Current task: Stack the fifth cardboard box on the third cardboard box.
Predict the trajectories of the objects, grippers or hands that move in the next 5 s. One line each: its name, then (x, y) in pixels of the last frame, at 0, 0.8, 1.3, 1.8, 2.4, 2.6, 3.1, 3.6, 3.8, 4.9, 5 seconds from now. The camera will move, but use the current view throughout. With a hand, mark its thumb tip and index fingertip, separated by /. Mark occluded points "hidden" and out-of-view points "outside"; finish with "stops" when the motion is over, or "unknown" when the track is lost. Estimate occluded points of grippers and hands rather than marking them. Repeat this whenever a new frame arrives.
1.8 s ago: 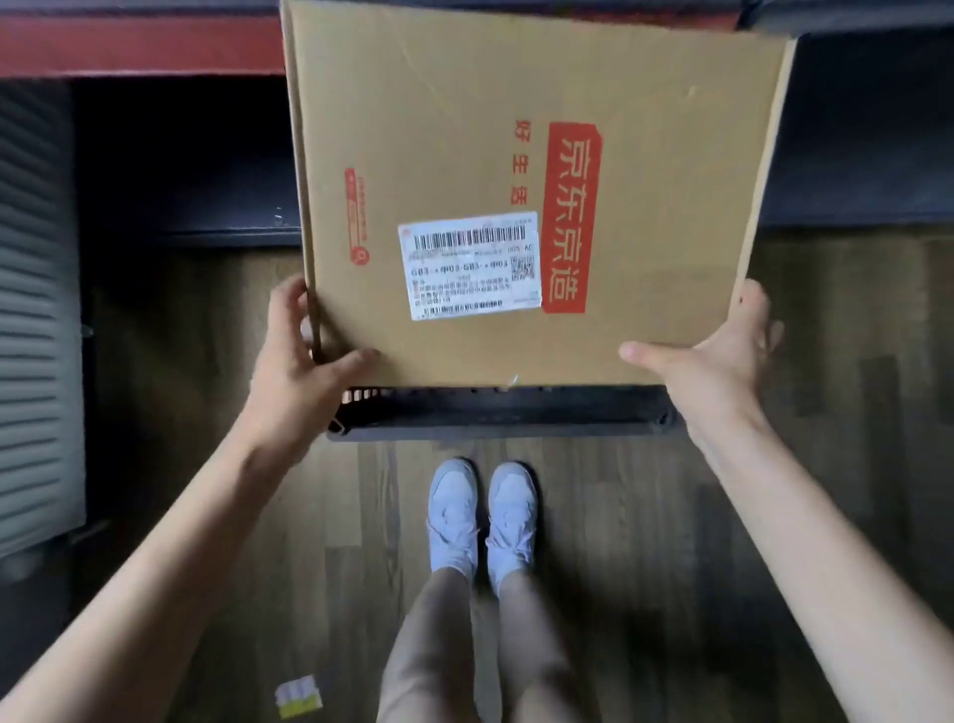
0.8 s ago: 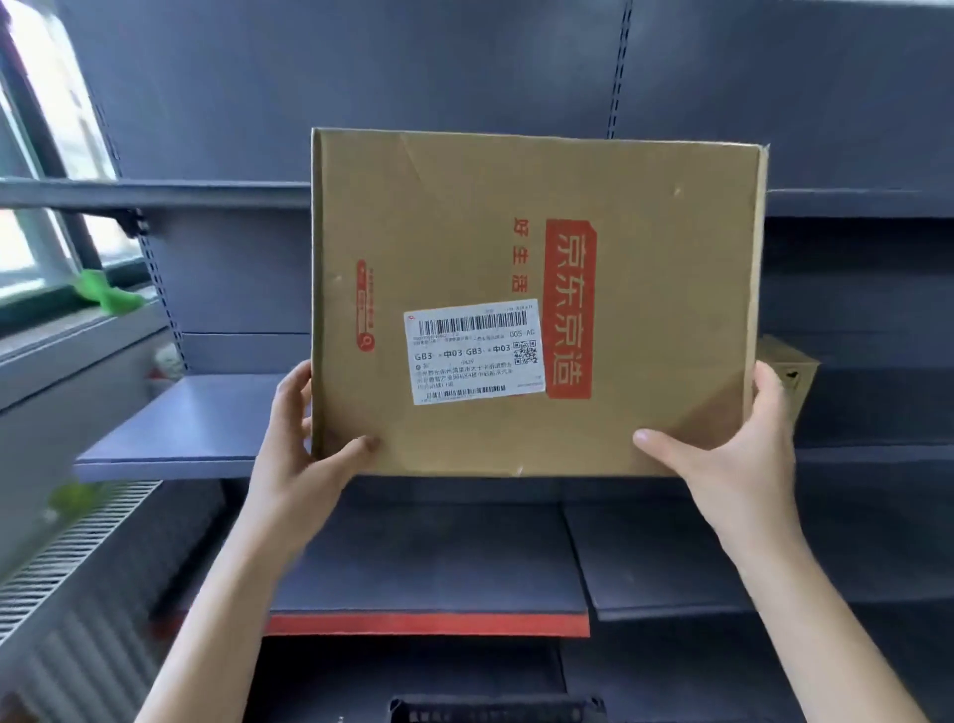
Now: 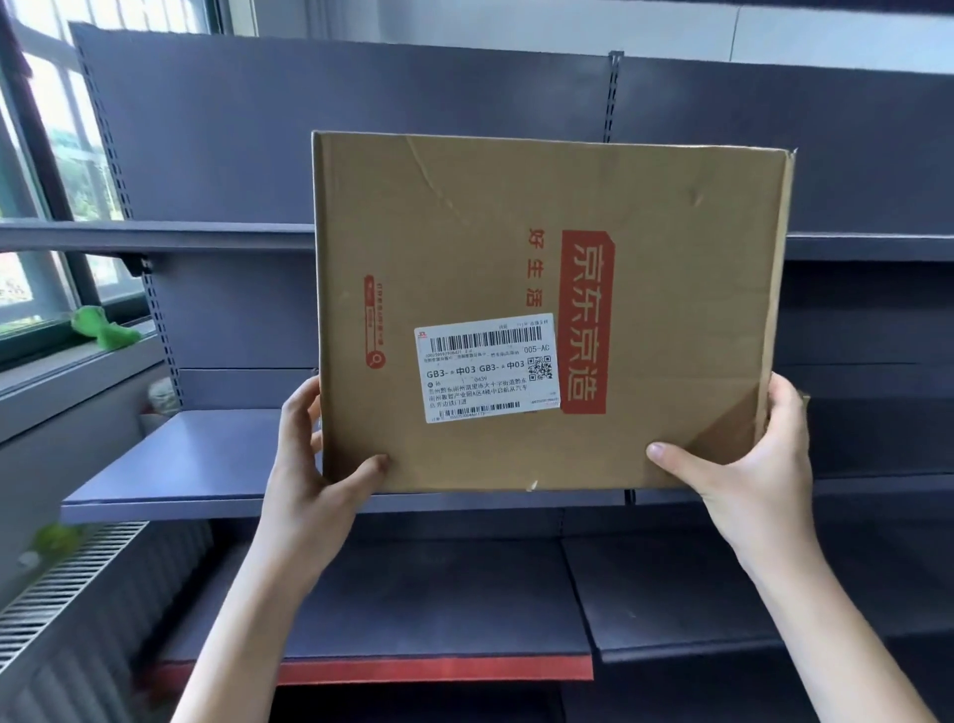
large cardboard box with red logo: (549, 313) (555, 451) (739, 501) (835, 458) (818, 432) (810, 394) (776, 357) (747, 384) (763, 375) (778, 394) (778, 397)
left hand: (383, 463)/(340, 373) (432, 559)/(403, 483) (635, 607)/(590, 530) (726, 564)/(695, 497) (707, 533)/(678, 469) (694, 489)/(668, 430) (672, 447)/(645, 394) (661, 468)/(631, 420) (667, 461)/(648, 414) (678, 472)/(666, 424) (682, 474)/(670, 425)
right hand: (645, 446)/(743, 366) (653, 547)/(739, 474) (852, 594)/(910, 514) (934, 559)/outside (913, 524)/outside (892, 486)/outside (844, 434)/(917, 383) (819, 455)/(877, 409) (825, 448)/(885, 402) (841, 471)/(899, 429) (845, 472)/(903, 429)

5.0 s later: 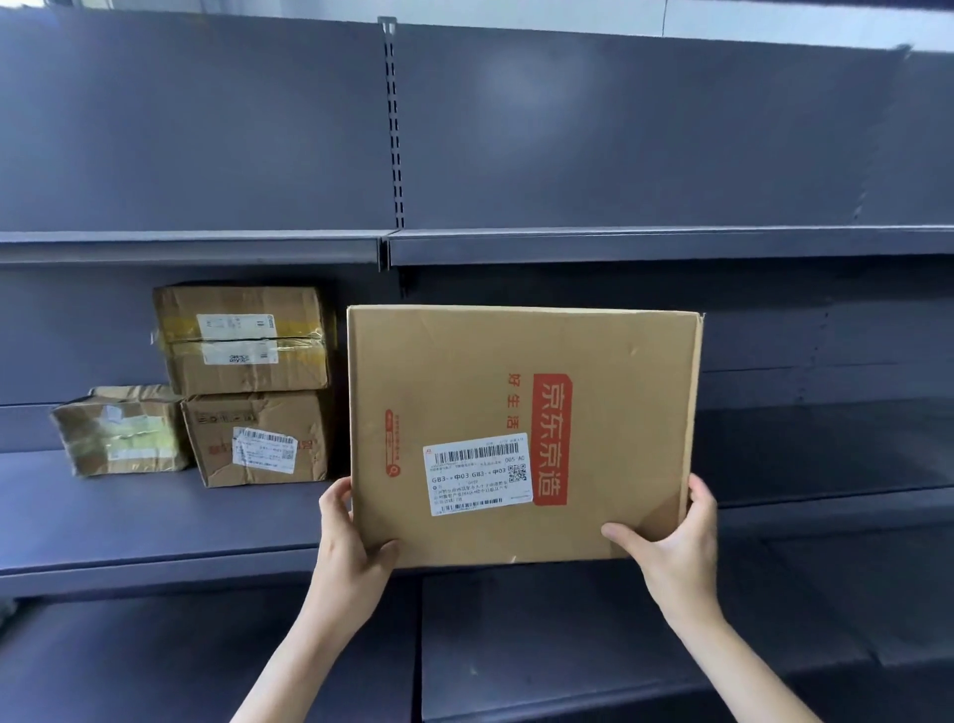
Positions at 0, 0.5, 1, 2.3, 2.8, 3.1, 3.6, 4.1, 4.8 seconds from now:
large cardboard box with red logo: (522, 435) (522, 437) (555, 464) (529, 425) (513, 410) (514, 413) (525, 418) (521, 411) (502, 374)
left hand: (390, 543)/(362, 481) (381, 565)/(350, 495) (379, 573)/(351, 500) (426, 434)/(331, 389) (585, 571)/(464, 465) (595, 579)/(520, 474) (454, 512)/(428, 437) (409, 449)/(391, 398) (414, 375)/(405, 343)
right hand: (600, 529)/(676, 469) (600, 545)/(679, 477) (668, 580)/(707, 525) (590, 531)/(646, 496) (581, 508)/(623, 489) (573, 511)/(615, 478) (607, 521)/(675, 422) (596, 472)/(654, 390) (562, 393)/(604, 332)

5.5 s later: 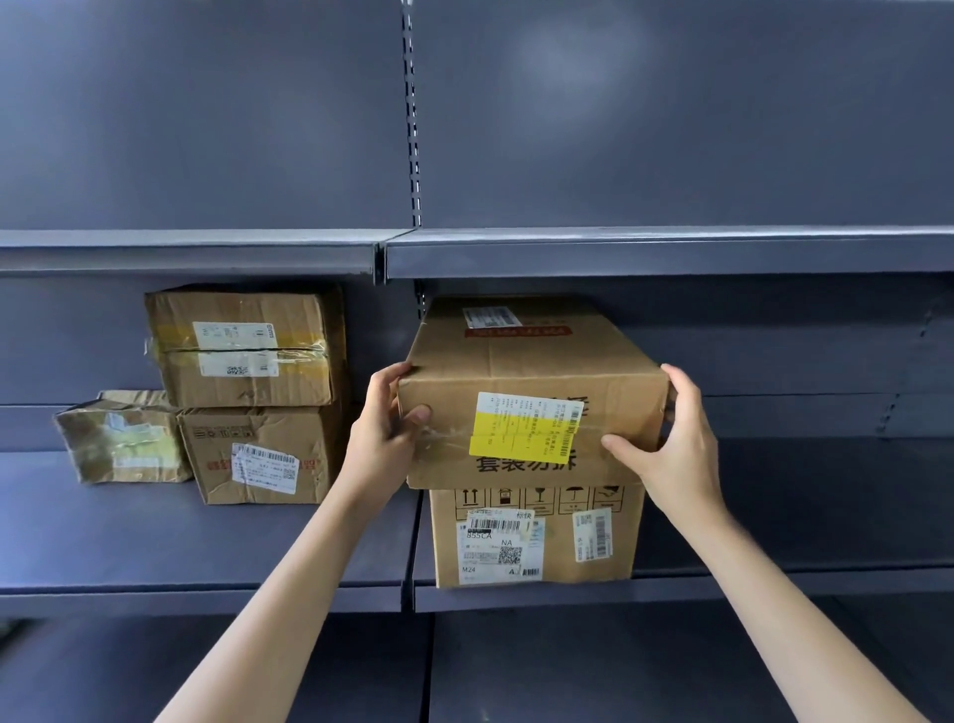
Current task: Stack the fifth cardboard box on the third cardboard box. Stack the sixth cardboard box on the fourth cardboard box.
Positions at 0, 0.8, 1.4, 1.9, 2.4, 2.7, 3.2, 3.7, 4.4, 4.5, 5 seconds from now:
large cardboard box with red logo: (529, 392) (537, 398) (622, 379) stops
left hand: (419, 408)/(417, 367) (439, 404)/(432, 361) (159, 644)/(164, 592) outside outside outside outside outside outside outside outside
right hand: (601, 438)/(657, 365) (613, 434)/(673, 361) (438, 613)/(499, 555) outside outside outside outside outside outside outside/(88, 689) outside

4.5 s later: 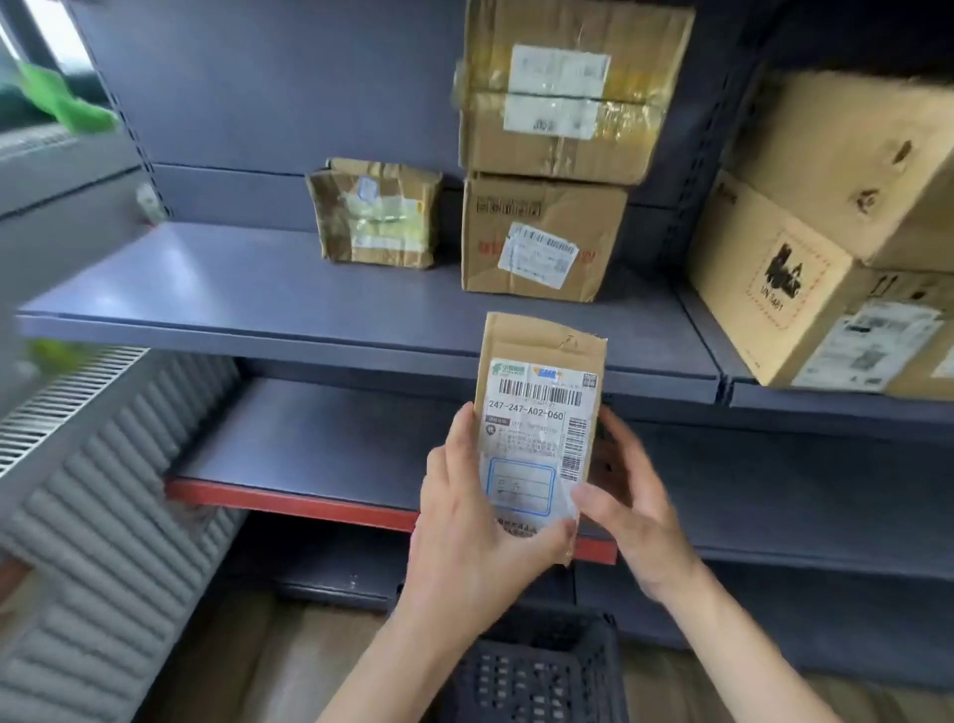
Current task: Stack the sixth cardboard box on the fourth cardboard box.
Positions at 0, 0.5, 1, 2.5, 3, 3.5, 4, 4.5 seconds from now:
small cardboard box with white label: (537, 429) (657, 125) (671, 62) (617, 198) (441, 153) (258, 106) (292, 115) (348, 111)
left hand: (575, 527)/(482, 393) (537, 229)/(529, 71) (579, 199)/(576, 30) (559, 330)/(487, 257) (378, 253)/(348, 172) (199, 146)/(210, 84) (243, 160)/(247, 101) (306, 145)/(308, 106)
right hand: (569, 491)/(585, 405) (740, 209)/(737, 79) (750, 142)/(736, 21) (622, 291)/(644, 219) (489, 219)/(569, 149) (337, 182)/(384, 113) (354, 179)/(389, 113) (390, 160)/(422, 107)

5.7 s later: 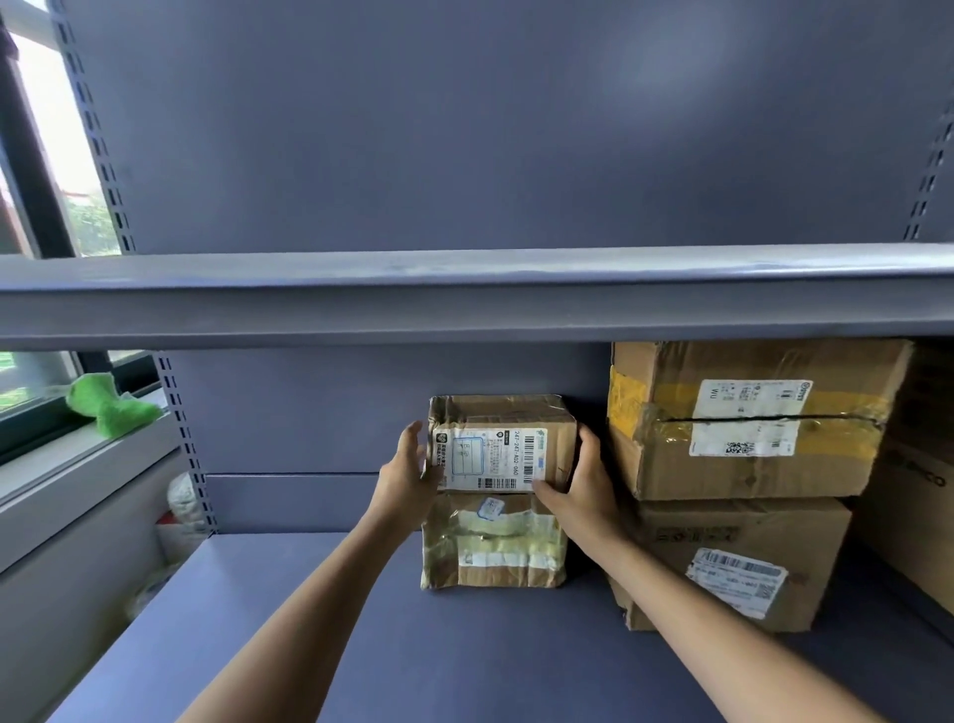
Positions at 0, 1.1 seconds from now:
small cardboard box with white label: (501, 447) (678, 571)
left hand: (434, 461)/(416, 421) outside/(698, 651)
right hand: (532, 485)/(572, 425) outside

